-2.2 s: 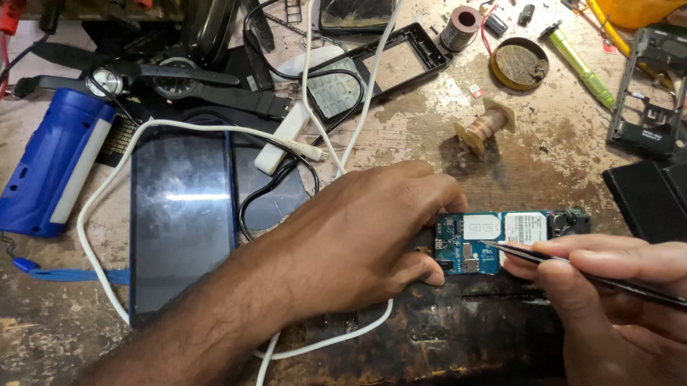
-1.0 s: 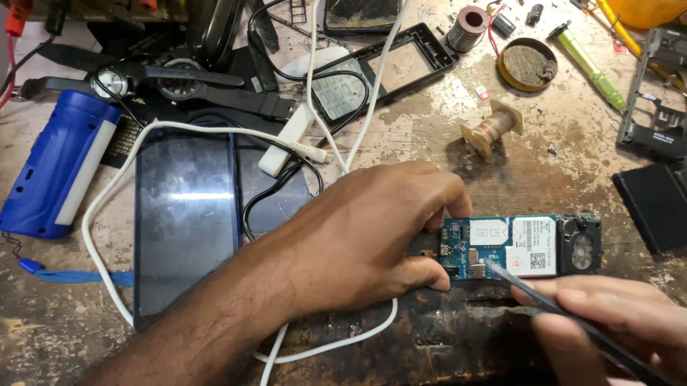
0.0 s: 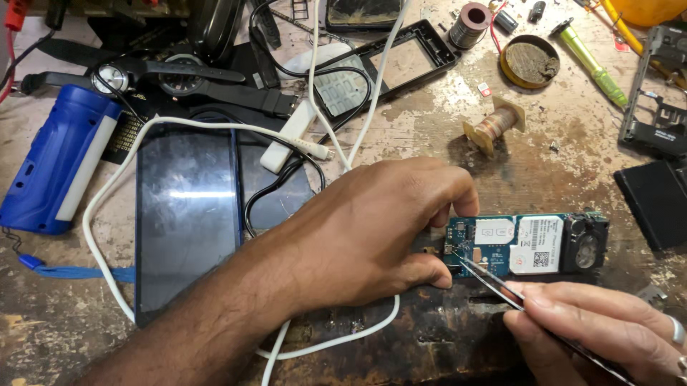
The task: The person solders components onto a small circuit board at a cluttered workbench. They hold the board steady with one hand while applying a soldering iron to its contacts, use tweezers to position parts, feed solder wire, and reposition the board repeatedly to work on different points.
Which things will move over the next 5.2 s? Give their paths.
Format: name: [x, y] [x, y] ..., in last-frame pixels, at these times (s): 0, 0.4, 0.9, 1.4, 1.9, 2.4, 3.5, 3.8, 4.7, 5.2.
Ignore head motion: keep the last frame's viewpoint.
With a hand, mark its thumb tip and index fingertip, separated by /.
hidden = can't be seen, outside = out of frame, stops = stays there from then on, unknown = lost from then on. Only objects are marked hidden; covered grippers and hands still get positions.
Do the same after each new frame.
blue phone circuit board: [525, 244] [525, 245] [527, 245] [527, 245] [527, 245] [528, 245] [567, 237] [555, 269] [609, 204] [592, 199]
metal tweezers: [542, 322] [540, 324] [543, 326] [543, 322] [542, 322] [542, 325] outside outside outside outside
left hand: [454, 291]/[458, 224] [451, 292]/[457, 227] [456, 297]/[462, 224] [455, 297]/[460, 226] [455, 296]/[462, 223] [454, 294]/[457, 223] [565, 320]/[560, 192] [539, 289]/[572, 252] [605, 281]/[635, 269] [596, 281]/[619, 275]
right hand: [513, 311]/[542, 298] [504, 306]/[526, 292] [505, 304]/[524, 295] [508, 300]/[531, 294] [503, 300]/[531, 294] [503, 301]/[520, 294] [582, 293]/[627, 291] [568, 354]/[623, 347] outside [662, 367]/outside

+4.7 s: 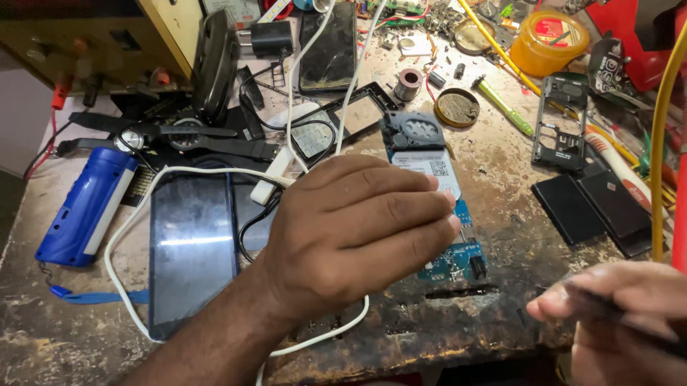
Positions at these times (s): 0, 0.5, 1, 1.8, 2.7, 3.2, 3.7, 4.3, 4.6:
blue phone circuit board: [438, 193] [432, 191] [426, 192] [428, 191] [428, 199] [434, 190] [439, 202] [469, 231] [463, 221]
metal tweezers: [623, 320] [600, 335] [583, 316] [572, 324] [585, 309] [643, 335] [570, 374] outside [667, 324]
left hand: [443, 235]/[453, 225] [442, 237]/[449, 231] [444, 239]/[443, 234] [442, 247]/[443, 237] [443, 239]/[448, 225] [444, 239]/[454, 227] [448, 243]/[461, 227] [453, 251]/[462, 240] [461, 246]/[470, 212]
right hand: [626, 314]/[626, 295] [551, 320]/[564, 287] [540, 305]/[555, 294] [506, 308]/[518, 298] [539, 302]/[564, 285] [564, 304]/[567, 294] [478, 290]/[493, 298] [487, 297]/[519, 299] [571, 281]/[592, 270]

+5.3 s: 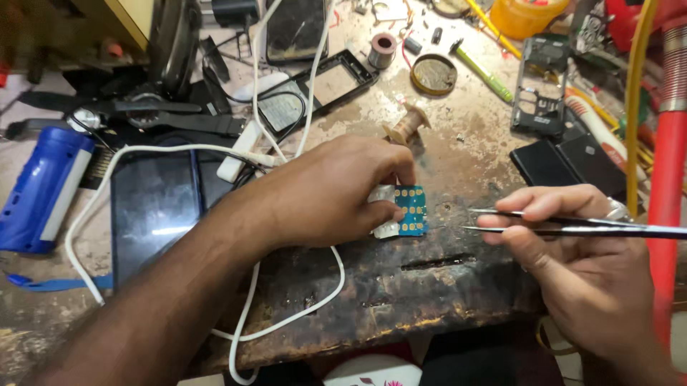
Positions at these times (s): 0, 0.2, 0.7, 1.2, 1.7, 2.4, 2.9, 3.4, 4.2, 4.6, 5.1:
metal tweezers: [585, 225] [552, 215] [533, 209] [517, 222] [509, 226] [506, 220] [531, 217] [538, 249] [528, 256] [515, 254] [512, 251]
left hand: [393, 216]/[398, 186] [389, 211]/[410, 184] [403, 256]/[422, 178] [392, 247]/[433, 153] [386, 247]/[431, 153] [383, 248]/[433, 162] [408, 250]/[438, 201] [408, 229]/[418, 208] [406, 236]/[413, 212] [397, 235]/[414, 212] [396, 235]/[415, 210]
right hand: [520, 235]/[534, 214] [495, 227]/[500, 208] [488, 217]/[489, 205] [467, 234]/[469, 221] [459, 231]/[462, 224] [459, 227]/[464, 220] [495, 218]/[509, 199] [483, 252]/[488, 238] [472, 251]/[483, 242] [458, 252]/[467, 242] [456, 248]/[462, 239]

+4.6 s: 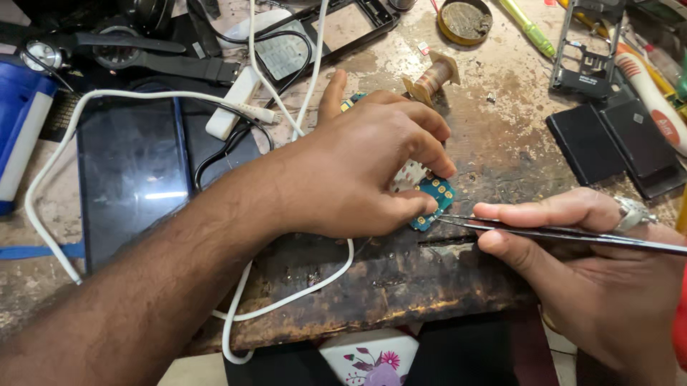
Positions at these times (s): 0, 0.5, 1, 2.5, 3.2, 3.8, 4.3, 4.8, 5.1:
metal tweezers: [567, 235] [562, 231] [558, 230] [560, 233] [584, 221] [554, 202] [563, 198] stops
right hand: [492, 230]/[503, 219] [489, 225]/[496, 215] [488, 223]/[497, 214] [488, 230]/[496, 215] [574, 226]/[587, 156] [538, 212]/[555, 168] [554, 203]/[622, 132] outside outside

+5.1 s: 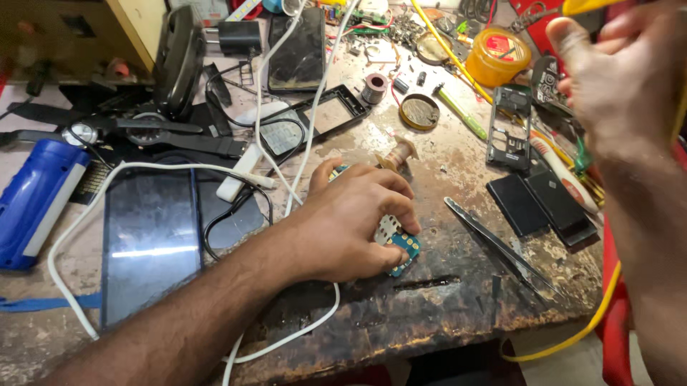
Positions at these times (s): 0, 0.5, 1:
yellow soldering iron: [593, 5] [612, 19] [634, 33]
right hand: [565, 28]/[605, 30] outside/[595, 17] [621, 53]/[610, 63]

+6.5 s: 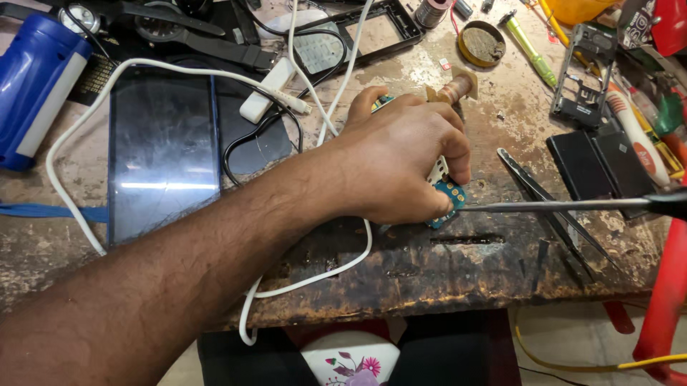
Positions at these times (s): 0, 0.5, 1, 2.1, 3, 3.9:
blue phone circuit board: [437, 174] [438, 174] [423, 159] [399, 151] stops
small solder wire spool: [432, 10] [432, 10] [432, 10] hidden outside hidden
left hand: [437, 210]/[458, 184] [434, 204]/[454, 183] [446, 177]/[457, 157] outside [496, 15]/[493, 6] outside/[493, 21]

